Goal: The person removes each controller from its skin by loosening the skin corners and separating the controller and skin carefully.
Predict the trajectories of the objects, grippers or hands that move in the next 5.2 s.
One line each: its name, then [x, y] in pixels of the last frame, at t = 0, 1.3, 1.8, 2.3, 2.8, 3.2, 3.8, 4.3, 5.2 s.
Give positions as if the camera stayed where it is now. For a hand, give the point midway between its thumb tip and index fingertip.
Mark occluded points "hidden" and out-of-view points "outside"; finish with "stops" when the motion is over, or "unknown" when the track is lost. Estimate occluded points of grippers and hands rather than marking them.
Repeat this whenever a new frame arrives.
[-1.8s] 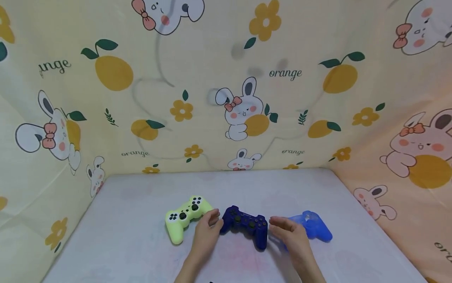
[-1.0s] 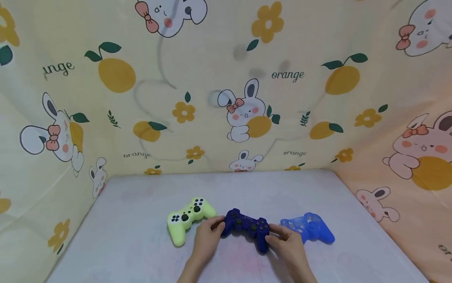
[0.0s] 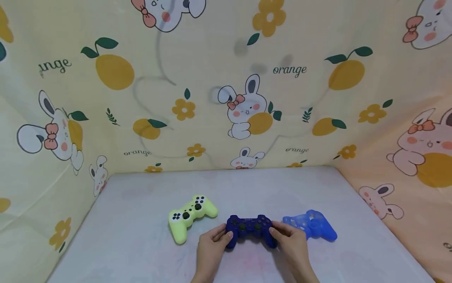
white game controller in light green skin: [191, 213] [191, 213] [192, 213] [192, 212] [186, 220] [185, 232] [184, 235] [185, 234] [186, 241]
left hand: [234, 228] [178, 215] [175, 218] [179, 216] [174, 216] [173, 224] [172, 229] [190, 227] [192, 237]
right hand: [274, 225] [243, 205] [219, 198] [213, 205] [209, 217] [209, 231] [208, 236] [208, 235] [197, 233]

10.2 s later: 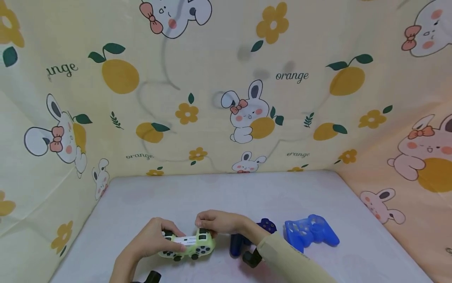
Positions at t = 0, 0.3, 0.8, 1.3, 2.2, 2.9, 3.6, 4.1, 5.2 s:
left hand: [189, 243] [189, 245] [189, 246] [189, 246] [189, 244] [190, 243] [190, 243] [191, 243] [185, 234]
right hand: [202, 229] [202, 237] [202, 240] [207, 238] [224, 248] [215, 228] [201, 239] stops

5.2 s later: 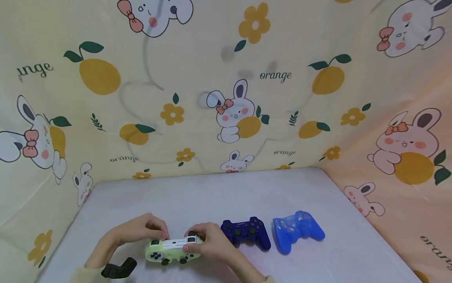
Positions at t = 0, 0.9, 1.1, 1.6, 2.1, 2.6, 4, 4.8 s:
left hand: [172, 236] [170, 242] [171, 242] [170, 241] [170, 245] [170, 245] [147, 259] [151, 259]

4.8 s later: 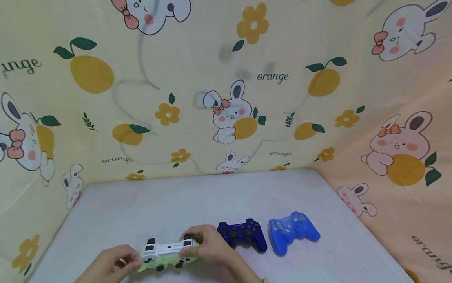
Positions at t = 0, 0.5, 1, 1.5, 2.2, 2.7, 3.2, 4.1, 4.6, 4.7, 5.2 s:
white game controller in light green skin: [169, 254] [170, 252] [169, 248] [169, 245] stops
left hand: [145, 264] [155, 246] [159, 240] [158, 238] [159, 239] [159, 241] [159, 243] [157, 248] stops
right hand: [184, 248] [184, 247] [185, 240] [187, 235] [191, 237] [196, 239] [196, 241] [197, 245] stops

